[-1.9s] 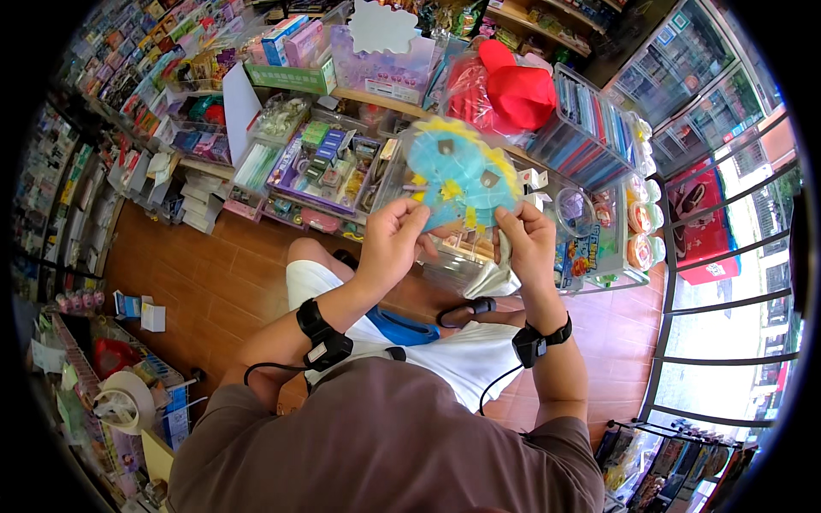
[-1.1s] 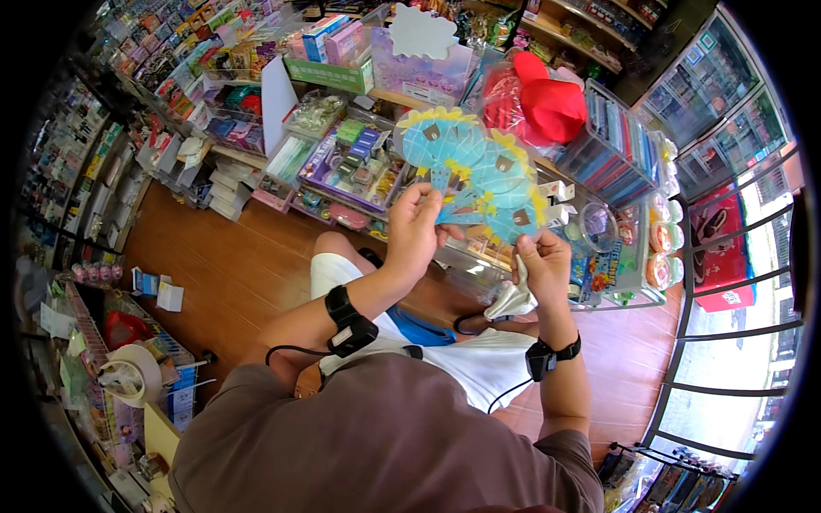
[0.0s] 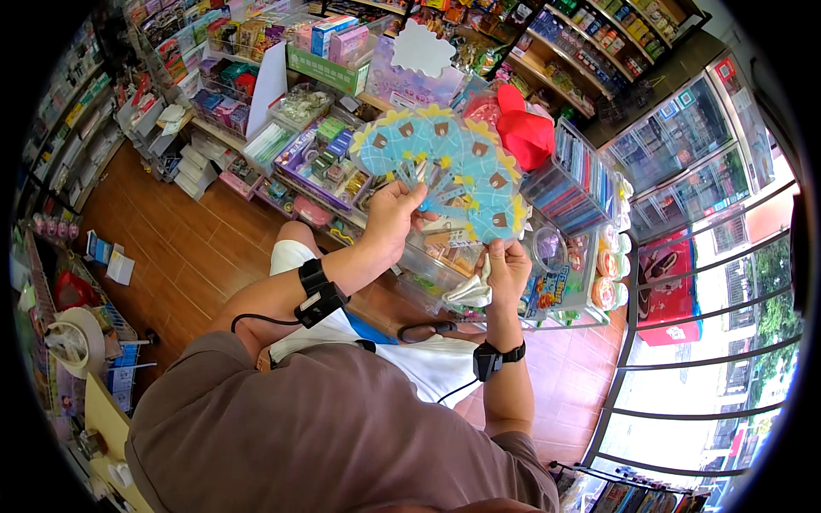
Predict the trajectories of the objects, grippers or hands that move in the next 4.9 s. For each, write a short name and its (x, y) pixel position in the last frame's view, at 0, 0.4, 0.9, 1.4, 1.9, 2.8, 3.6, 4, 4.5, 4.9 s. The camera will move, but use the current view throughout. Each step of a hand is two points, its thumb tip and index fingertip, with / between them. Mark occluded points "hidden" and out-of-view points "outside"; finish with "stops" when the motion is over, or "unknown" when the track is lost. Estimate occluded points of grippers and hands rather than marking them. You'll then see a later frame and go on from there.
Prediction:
blue and yellow folding fan: (446, 167) (447, 166) (451, 167) (453, 163) (450, 173) (469, 236) (471, 263) (465, 273) (470, 260) (445, 165)
white wiping cloth: (471, 290) (468, 294) (477, 291) (467, 292) (520, 273) (531, 276) (540, 272) (541, 266) (541, 251) (487, 309)
left hand: (422, 184)/(420, 196) (423, 182)/(420, 196) (440, 200)/(439, 200) (431, 182)/(424, 189) (432, 188)/(427, 198) (443, 217)/(443, 232) (448, 243)/(440, 255) (447, 253)/(438, 265) (448, 252)/(437, 260) (420, 183)/(425, 190)
right hand: (497, 238)/(488, 249) (498, 242)/(487, 251) (512, 239)/(501, 253) (494, 242)/(487, 257) (548, 233)/(535, 243) (519, 218)/(521, 228) (524, 214)/(523, 220) (514, 214)/(515, 222) (535, 200)/(529, 214) (484, 258)/(474, 257)

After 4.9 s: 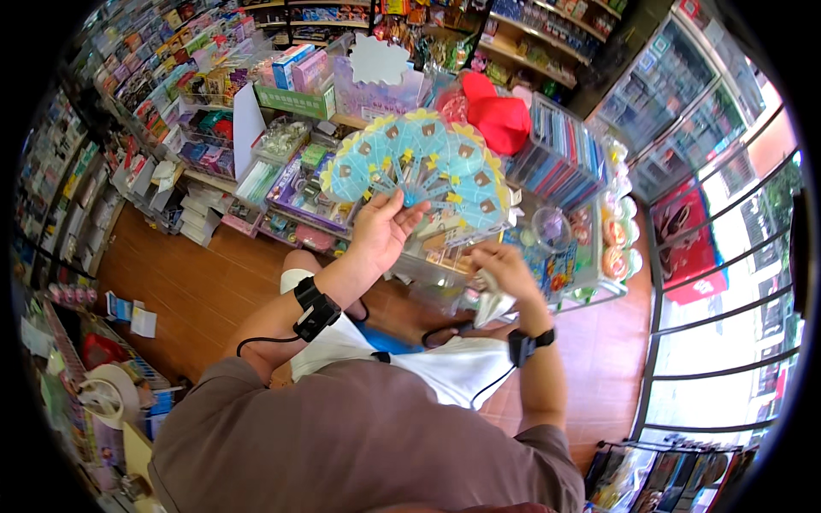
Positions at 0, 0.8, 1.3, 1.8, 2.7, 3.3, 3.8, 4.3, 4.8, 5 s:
blue and yellow folding fan: (418, 167) (467, 204) (456, 215) (462, 205) (448, 203) (449, 233) (440, 193) (448, 192) (438, 218) (452, 211)
white wiping cloth: (493, 301) (475, 284) (475, 281) (443, 240) (439, 228) (451, 209) (442, 245) (420, 232) (445, 203) (499, 197)
left hand: (397, 190)/(404, 195) (443, 251)/(437, 264) (434, 233)/(449, 248) (441, 240)/(451, 253) (451, 255)/(453, 253) (440, 245)/(454, 242) (427, 237)/(445, 220) (427, 246)/(440, 229) (427, 254)/(441, 241) (419, 254)/(433, 242)
right hand: (479, 250)/(470, 251) (469, 225)/(458, 241) (467, 227)/(460, 238) (464, 220)/(471, 213) (460, 204)/(473, 206) (459, 196)/(474, 204) (449, 255)/(449, 240) (438, 247)/(432, 234) (460, 215)/(460, 203) (502, 201)/(502, 193)

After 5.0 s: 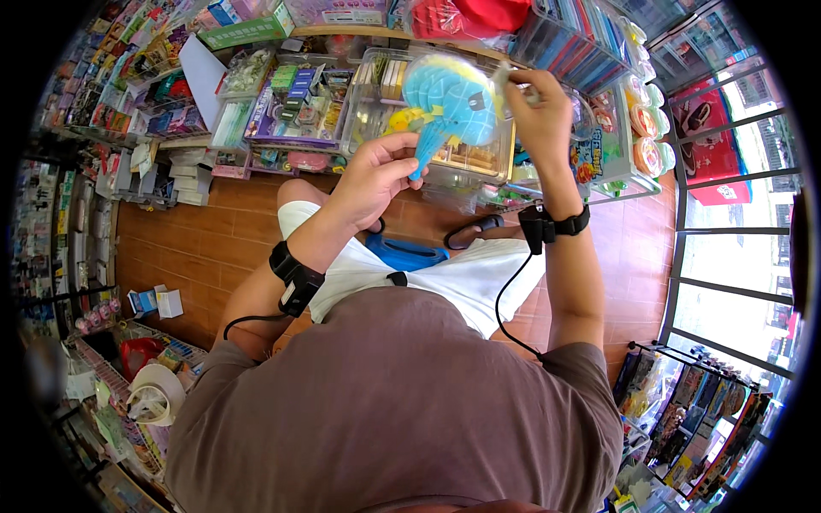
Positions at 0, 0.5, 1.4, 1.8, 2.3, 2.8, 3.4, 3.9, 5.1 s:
blue and yellow folding fan: (449, 105) (437, 107) (427, 67) (425, 91) (395, 116) stops
white wiping cloth: (505, 82) (531, 121) (559, 173) (541, 210) (562, 164) hidden hidden hidden (447, 196)
clear plastic jar: (579, 115) (579, 115) (579, 115) (579, 115) (579, 115) (577, 118) (594, 144) (502, 130) (430, 119)
small round mint-green case: hidden hidden hidden hidden (548, 122) (564, 111) (582, 135) (478, 115) (402, 115)
left hand: (418, 161)/(432, 144) (416, 147)/(423, 143) (398, 103)/(407, 102) (404, 111)/(402, 110) (407, 96)/(412, 87) (387, 120)/(398, 110) (427, 139)/(440, 122) (459, 187)/(412, 70) (422, 199)/(353, 82)
right hand: (510, 87)/(509, 78) (492, 114)/(491, 112) (566, 163)/(568, 163) (547, 200)/(546, 203) (566, 156)/(579, 147) (571, 151)/(579, 150) (587, 188)/(594, 176) (527, 184)/(527, 167) (432, 133)/(415, 106)

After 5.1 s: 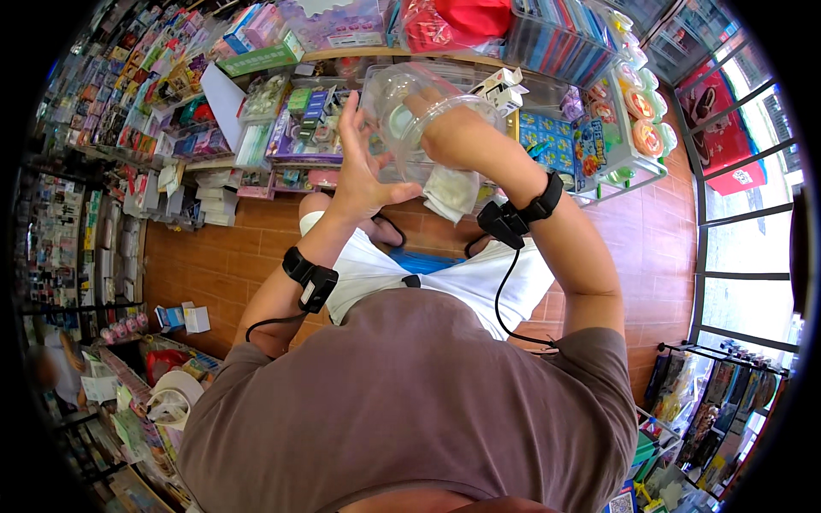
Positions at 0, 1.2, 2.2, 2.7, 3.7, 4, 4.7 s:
white wiping cloth: (450, 192) (464, 201) (464, 209) (496, 212) (535, 217) (528, 244) (511, 255)
clear plastic jar: (421, 118) (428, 126) (418, 124) (387, 119) (334, 141) (345, 155) (352, 89)
small round mint-green case: (403, 122) (403, 141) (434, 156) (460, 130) (420, 156) stops
left hand: (420, 189)/(353, 94) (424, 200)/(362, 100) (415, 180)/(349, 100) (372, 167)/(304, 99) (308, 193)/(275, 131) (324, 206)/(289, 144) (322, 128)/(285, 87)
right hand: (430, 135)/(413, 112) (427, 149)/(418, 138) (443, 146)/(445, 128) (483, 122)/(491, 114) (558, 176)/(548, 179) (544, 222)/(538, 223) (508, 244)/(502, 241)

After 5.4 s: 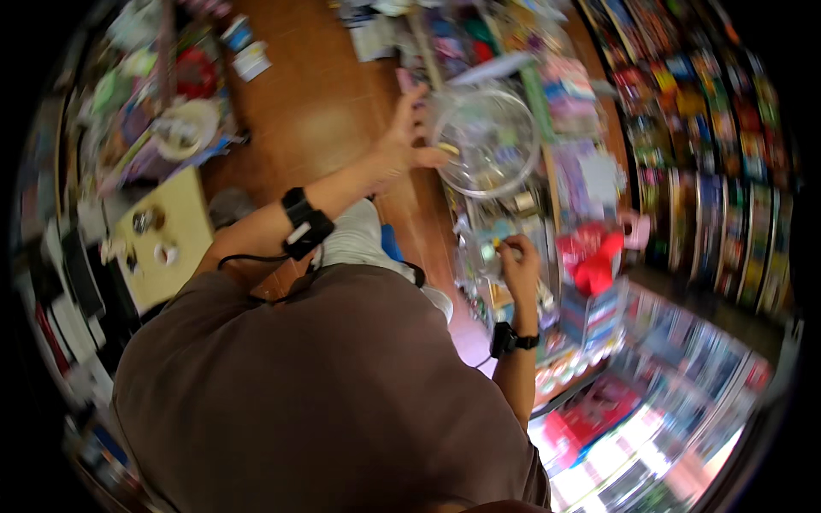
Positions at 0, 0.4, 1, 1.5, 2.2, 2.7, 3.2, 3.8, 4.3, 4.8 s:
white wiping cloth: (488, 260) hidden hidden hidden hidden (264, 248) (253, 235) (259, 233) (260, 225) (261, 233)
clear plastic jar: (480, 139) (338, 102) (279, 181) (261, 206) (269, 241) (250, 256) (231, 235) (236, 229) (237, 220) (241, 233)
left hand: (442, 158)/(418, 85) (333, 125)/(294, 109) (270, 210)/(266, 210) (235, 317)/(242, 302) (262, 361)/(262, 353) (271, 357)/(276, 348) (279, 351)/(285, 342) (285, 351)/(291, 342) (288, 349)/(292, 340) unknown
right hand: (503, 246)/(503, 244) (424, 126)/(426, 97) (322, 177)/(305, 160) (282, 196)/(271, 187) (279, 240)/(272, 229) (246, 245)/(252, 241) (235, 227)/(239, 237) (243, 226)/(248, 238) stops

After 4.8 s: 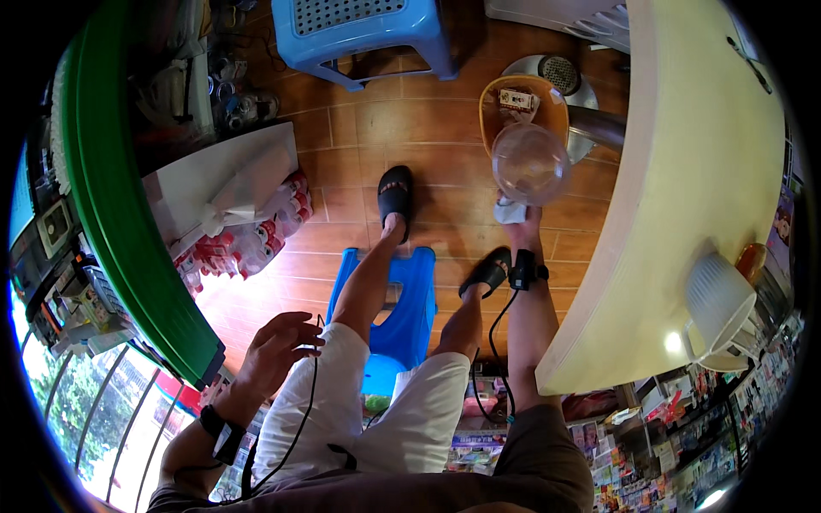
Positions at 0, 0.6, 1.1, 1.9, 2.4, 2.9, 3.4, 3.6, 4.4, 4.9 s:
white wiping cloth: (511, 210) hidden hidden hidden hidden hidden hidden hidden hidden (528, 500)
clear plastic jar: (529, 164) (447, 264) (510, 365) (562, 439) (542, 448) (580, 416) (597, 424) (609, 435) (565, 428) (581, 491)
right hand: (544, 184)/(517, 174) (447, 296)/(467, 281) (482, 396)/(510, 390) (523, 455)/(540, 451) (508, 466)/(536, 460) (435, 406)/(438, 398) (396, 430)/(394, 426) (473, 440)/(475, 435) (424, 430)/(424, 414) (557, 487)/(556, 480)

